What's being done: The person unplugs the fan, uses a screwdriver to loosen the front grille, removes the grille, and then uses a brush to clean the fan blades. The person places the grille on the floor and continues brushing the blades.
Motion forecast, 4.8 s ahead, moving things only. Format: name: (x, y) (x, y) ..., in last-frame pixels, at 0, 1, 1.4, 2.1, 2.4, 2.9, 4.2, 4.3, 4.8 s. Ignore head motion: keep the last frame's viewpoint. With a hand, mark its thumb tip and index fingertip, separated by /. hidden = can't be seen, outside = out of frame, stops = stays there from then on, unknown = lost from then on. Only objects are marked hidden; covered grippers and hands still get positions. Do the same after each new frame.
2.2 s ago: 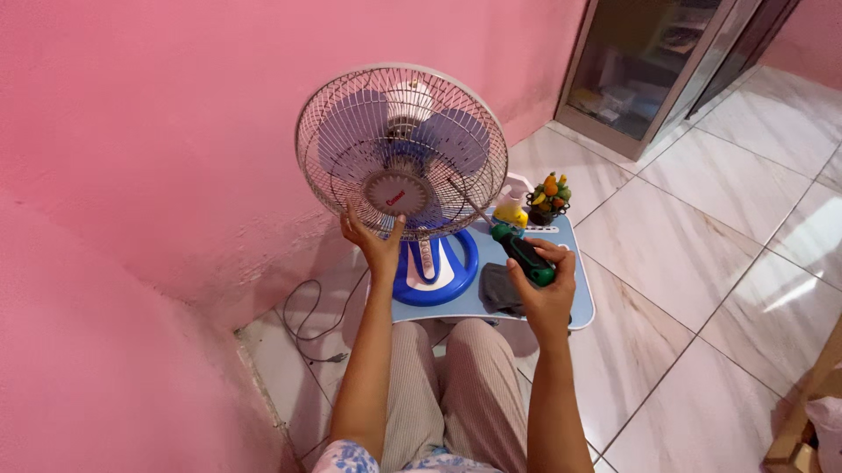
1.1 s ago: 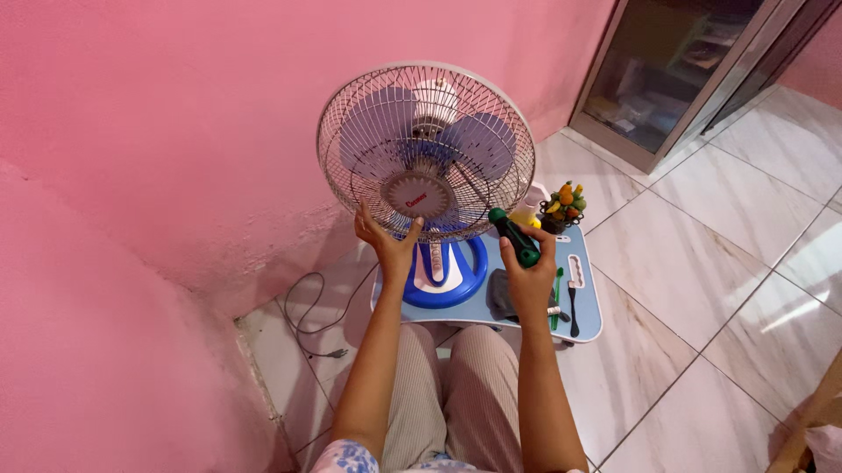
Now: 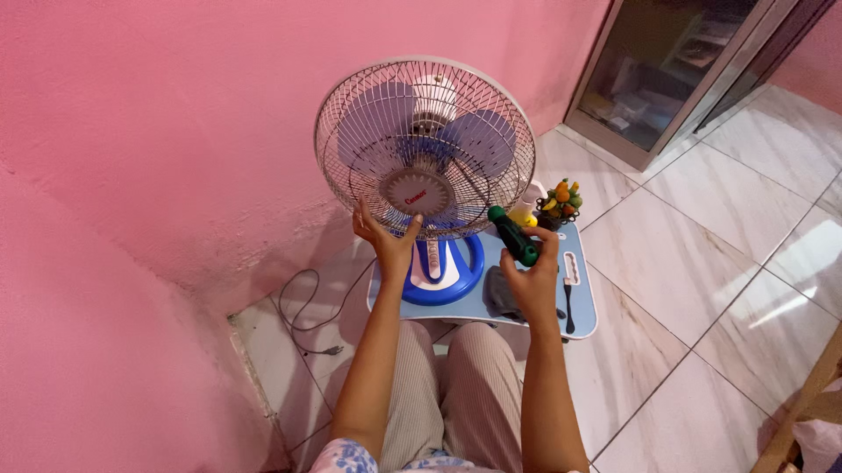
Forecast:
green and black screwdriver: (500, 218) (501, 218) (501, 217) (500, 218) (500, 219) (502, 219) (501, 220) (503, 220) (525, 233)
left hand: (421, 219)/(360, 198) (421, 218)/(359, 197) (421, 217)/(360, 197) (422, 218)/(360, 196) (422, 217)/(360, 196) (422, 218)/(360, 197) (421, 218)/(359, 197) (422, 219)/(360, 198) (402, 218)/(352, 202)
right hand: (503, 250)/(527, 231) (506, 252)/(527, 227) (502, 250)/(528, 228) (502, 249)/(530, 230) (501, 249)/(530, 230) (499, 254)/(532, 230) (505, 249)/(529, 231) (508, 246)/(532, 230) (532, 257)/(559, 243)

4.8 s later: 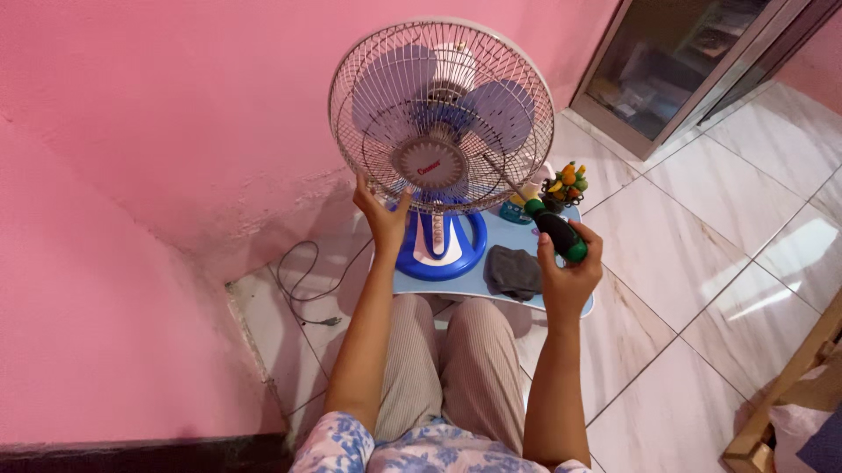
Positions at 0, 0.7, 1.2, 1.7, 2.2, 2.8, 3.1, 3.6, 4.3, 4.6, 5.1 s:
green and black screwdriver: (538, 212) (550, 229) (571, 240) (569, 253) (449, 240) (390, 239) (381, 240) (376, 239) (353, 240) (347, 242) (352, 217)
left hand: (410, 190)/(361, 171) (392, 178)/(331, 163) (392, 179)/(330, 161) (393, 179)/(345, 146) (396, 182)/(348, 149) (381, 173)/(359, 150) (380, 174)/(358, 154) (374, 172)/(360, 156) (358, 175)/(352, 159) (353, 179)/(354, 164) (331, 215)/(344, 210)
right hand: (544, 236)/(571, 223) (554, 251)/(588, 239) (591, 261)/(620, 254) (592, 287)/(630, 283) (452, 276)/(473, 256) (381, 283)/(382, 267) (370, 288)/(370, 268) (365, 286)/(361, 271) (344, 295)/(328, 275) (338, 293)/(323, 275) (336, 266)/(319, 248)

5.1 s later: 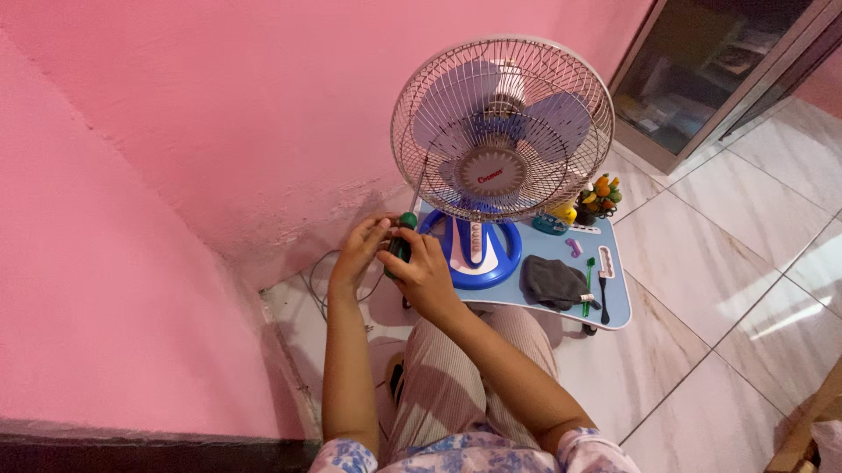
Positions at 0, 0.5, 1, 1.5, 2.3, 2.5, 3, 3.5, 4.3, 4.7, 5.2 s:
green and black screwdriver: (408, 222) (398, 209) (383, 200) (380, 194) (396, 191) (399, 190) (398, 186) (402, 182) stops
left hand: (386, 220)/(397, 216) (387, 257)/(388, 217) (359, 228)/(359, 204) (350, 210)/(347, 195) (372, 213)/(363, 208) (374, 208)/(368, 204) (386, 213)/(371, 194) (381, 198)/(376, 184) (389, 206)/(375, 180) (383, 199)/(376, 186) (387, 198)/(373, 184)
right hand: (393, 270)/(381, 252) (384, 256)/(384, 218) (439, 228)/(454, 198) (479, 191)/(491, 159) (471, 190)/(479, 151) (472, 189)/(477, 151) (470, 192)/(475, 152) (469, 193)/(475, 154) (471, 193)/(483, 154) (485, 184)/(514, 148) (488, 184)/(513, 146)

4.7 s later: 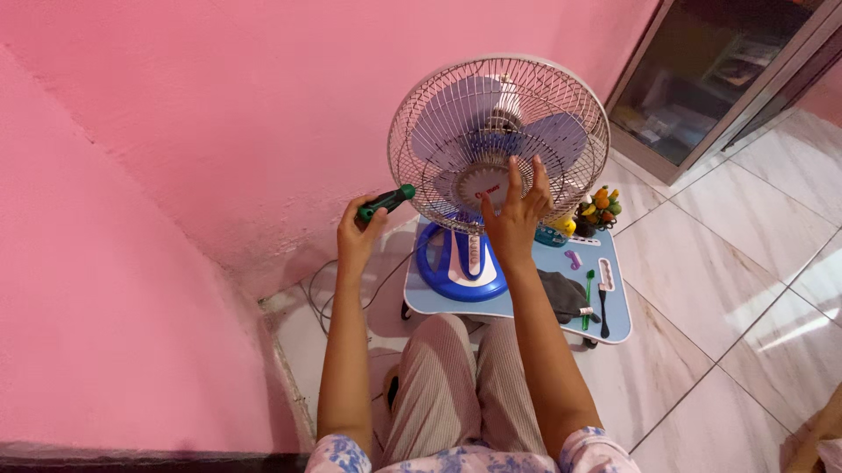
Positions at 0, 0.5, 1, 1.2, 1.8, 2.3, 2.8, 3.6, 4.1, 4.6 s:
green and black screwdriver: (404, 193) (404, 192) (406, 192) (408, 193) (409, 194) (410, 194) (398, 200) (349, 235) (371, 250) (444, 254)
left hand: (384, 211)/(376, 198) (387, 210)/(373, 196) (389, 215)/(371, 195) (400, 220)/(381, 198) (398, 211)/(385, 193) (397, 218)/(380, 199) (384, 224)/(369, 205) (333, 264)/(312, 244) (362, 276)/(339, 252) (454, 299)/(442, 269)
right hand: (484, 195)/(512, 160) (488, 196)/(512, 159) (488, 196)/(513, 159) (489, 197)/(513, 159) (488, 198)/(513, 158) (490, 197)/(514, 158) (489, 199)/(513, 159) (490, 201)/(515, 161) (482, 225)/(501, 188) (460, 287)/(479, 255)

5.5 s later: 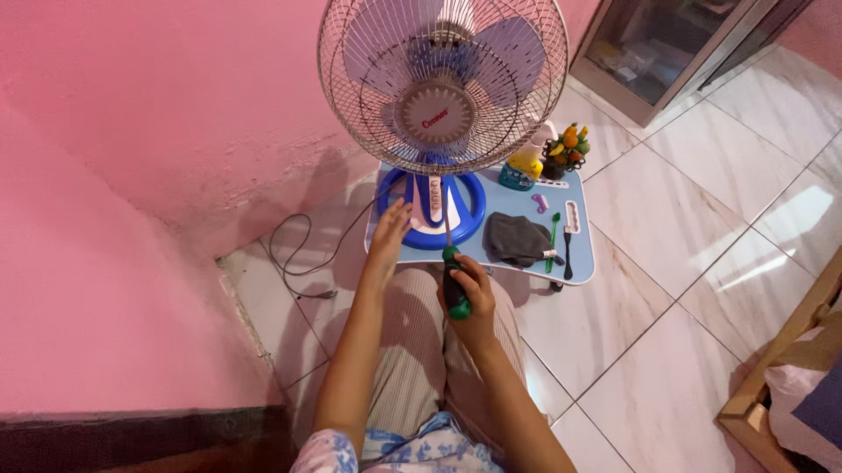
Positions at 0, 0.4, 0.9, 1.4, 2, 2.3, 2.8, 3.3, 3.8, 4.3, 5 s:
green and black screwdriver: (451, 258) (442, 251) (440, 246) (448, 237) (447, 235) (443, 238) (448, 238) (452, 234) (476, 219) (509, 185) (512, 172)
left hand: (402, 212)/(403, 199) (388, 185)/(409, 176) (399, 180)/(420, 173) (398, 177)/(417, 166) (397, 176)/(416, 167) (400, 177)/(417, 169) (399, 177)/(418, 169) (408, 171)/(406, 165) (411, 176)/(384, 160) (382, 151)/(323, 123) (379, 143)/(324, 115)
right hand: (439, 286)/(454, 271) (439, 280)/(440, 262) (432, 276)/(436, 256) (435, 261)/(460, 243) (438, 265)/(455, 244) (433, 273)/(443, 253) (438, 267)/(450, 252) (446, 262)/(460, 247) (477, 235)/(499, 215) (527, 172)/(541, 163) (525, 150)/(539, 135)

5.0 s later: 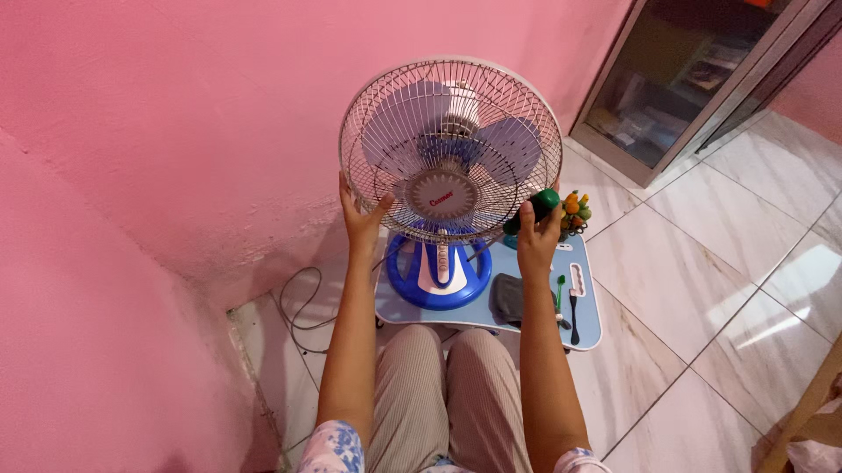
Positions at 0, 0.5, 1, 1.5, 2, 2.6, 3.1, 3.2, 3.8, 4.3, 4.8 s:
green and black screwdriver: (516, 225) (516, 229) (519, 231) (521, 236) (520, 269) (571, 253) (586, 251) (585, 252) (607, 265) (611, 272) (592, 285)
left hand: (392, 197)/(344, 173) (395, 202)/(343, 176) (396, 203)/(345, 178) (395, 205)/(349, 185) (489, 251)/(487, 233) (548, 293)/(549, 264) (565, 298)/(566, 264) (567, 301)/(567, 264) (586, 302)/(586, 272) (599, 308)/(598, 283) (584, 314)/(584, 293)
right hand: (527, 205)/(540, 191) (524, 209)/(547, 188) (524, 209)/(558, 185) (521, 221)/(536, 215) (507, 280)/(526, 249) (544, 308)/(564, 274) (579, 301)/(584, 275) (581, 296)/(588, 275) (596, 293)/(611, 278) (609, 297)/(617, 287) (591, 301)/(597, 298)

